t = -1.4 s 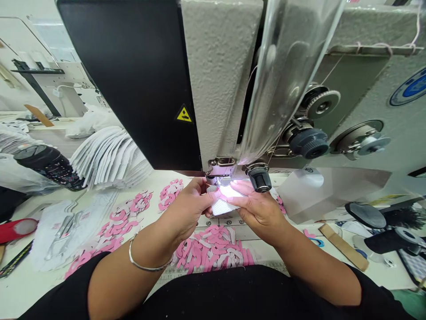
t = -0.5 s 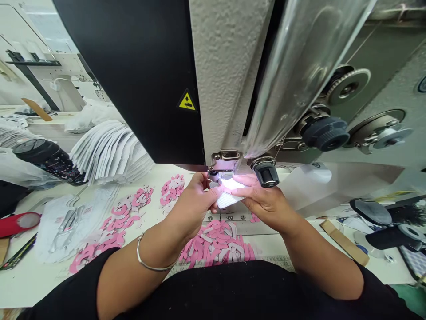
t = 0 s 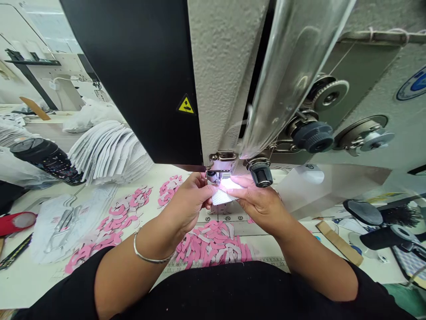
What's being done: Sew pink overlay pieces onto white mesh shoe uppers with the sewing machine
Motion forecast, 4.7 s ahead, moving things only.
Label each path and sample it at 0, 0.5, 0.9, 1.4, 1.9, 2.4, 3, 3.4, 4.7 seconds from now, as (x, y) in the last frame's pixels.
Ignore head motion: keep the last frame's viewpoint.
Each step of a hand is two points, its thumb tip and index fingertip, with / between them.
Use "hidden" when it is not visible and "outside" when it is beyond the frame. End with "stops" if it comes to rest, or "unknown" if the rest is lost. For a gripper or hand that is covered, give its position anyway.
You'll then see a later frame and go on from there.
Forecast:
white mesh shoe upper: (224, 192) (226, 191) (228, 190) (228, 191) (228, 189) (227, 186) (219, 194) (225, 211) (223, 195)
left hand: (220, 187)/(214, 183) (221, 187)/(216, 182) (223, 187)/(217, 183) (221, 185)/(215, 185) (216, 184)/(212, 181) (213, 184)/(210, 185) (211, 209)/(211, 205) (186, 188)/(189, 194) (143, 201)/(139, 202)
right hand: (239, 196)/(225, 195) (239, 200)/(223, 193) (237, 206)/(222, 194) (231, 212)/(220, 193) (228, 207)/(220, 191) (232, 203)/(222, 191) (236, 198)/(222, 202) (243, 217)/(235, 225) (239, 205)/(229, 197)

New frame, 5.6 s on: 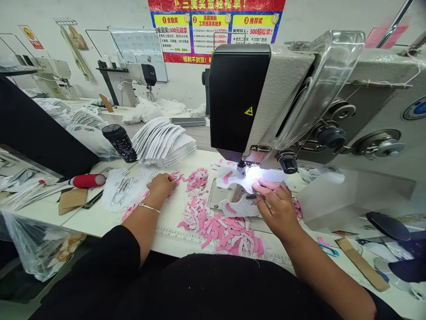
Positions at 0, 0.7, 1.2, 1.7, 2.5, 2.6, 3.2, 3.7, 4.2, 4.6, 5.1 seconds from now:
white mesh shoe upper: (249, 187) (249, 185) (257, 182) (257, 182) (252, 186) stops
pink overlay piece: hidden (181, 176) (197, 175) (239, 208) (246, 182) stops
left hand: (176, 183)/(173, 182) (180, 176)/(177, 181) (197, 178)/(194, 179) (239, 209)/(233, 210) (243, 176)/(239, 179) (243, 177)/(238, 179) stops
right hand: (261, 195)/(252, 186) (260, 194)/(253, 185) (251, 206)/(245, 197) (240, 214)/(244, 218) (257, 191)/(253, 184) stops

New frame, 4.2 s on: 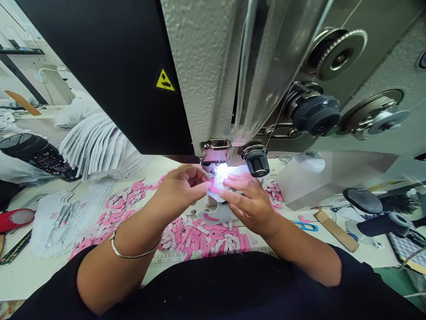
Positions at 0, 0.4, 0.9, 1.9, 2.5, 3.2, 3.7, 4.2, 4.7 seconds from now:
pink overlay piece: (216, 188) (215, 188) (215, 188) (216, 185) (219, 179) stops
left hand: (211, 183)/(206, 186) (210, 184)/(207, 185) (211, 184)/(207, 185) (215, 182)/(212, 179) (220, 179)/(216, 177) (219, 179)/(216, 175) (220, 178)/(216, 174) (220, 179)/(217, 174) (216, 179)/(215, 176)
right hand: (232, 197)/(219, 194) (232, 196)/(218, 192) (232, 197)/(220, 191) (233, 192)/(218, 190) (236, 183)/(223, 185) (237, 183)/(222, 182) (237, 179)/(225, 181) (237, 176)/(226, 180) (239, 179)/(227, 183)

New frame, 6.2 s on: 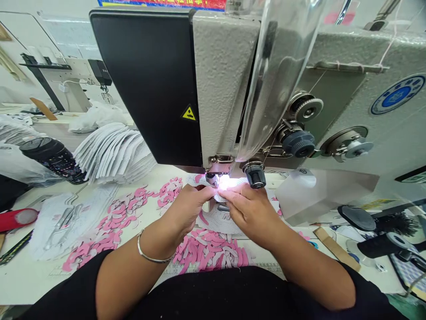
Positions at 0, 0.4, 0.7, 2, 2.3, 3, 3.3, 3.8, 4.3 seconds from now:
white mesh shoe upper: (223, 204) (219, 211) (219, 212) (221, 213) (220, 212) (215, 210) (214, 210) (215, 211) (216, 199)
left hand: (221, 189)/(220, 193) (220, 189)/(218, 194) (217, 189)/(218, 191) (220, 189)/(220, 192) (220, 189)/(221, 192) (217, 187)/(211, 187) (217, 182)/(213, 183) (205, 205)/(197, 210) (216, 187)/(210, 188)

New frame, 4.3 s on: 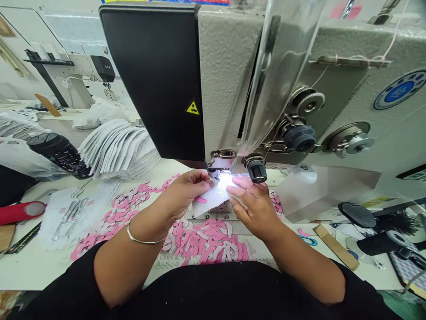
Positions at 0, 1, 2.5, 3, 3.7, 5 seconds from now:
pink overlay piece: hidden (170, 192) (216, 189) (217, 190) (218, 192) (221, 189)
left hand: (217, 182)/(211, 183) (170, 194)/(165, 195) (217, 188)/(208, 191) (219, 187)/(213, 187) (220, 188)/(214, 190) (222, 187)/(216, 187)

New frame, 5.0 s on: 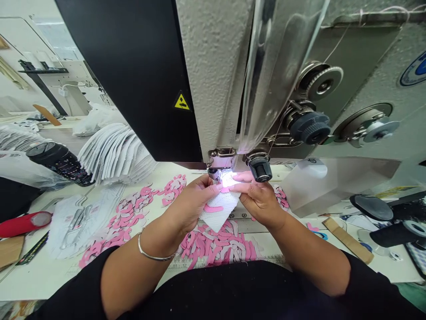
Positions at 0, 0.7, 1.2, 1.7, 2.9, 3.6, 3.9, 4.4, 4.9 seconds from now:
white mesh shoe upper: (222, 201) (225, 201) (224, 200) (219, 194) (225, 185) (226, 182) (226, 182) (221, 200) (215, 206)
left hand: (225, 187)/(219, 187) (224, 186)/(222, 187) (225, 184)/(220, 187) (218, 186)/(211, 188) (212, 169)/(213, 165) (209, 167)/(208, 164) (207, 170)/(203, 172) (193, 223)/(209, 225) (193, 213)/(189, 215)
right hand: (240, 191)/(228, 190) (241, 187)/(231, 189) (243, 187)/(230, 187) (242, 189)/(229, 186) (226, 204)/(219, 186) (226, 206)/(218, 196) (230, 204)/(222, 195) (233, 197)/(228, 185) (238, 191)/(233, 182)

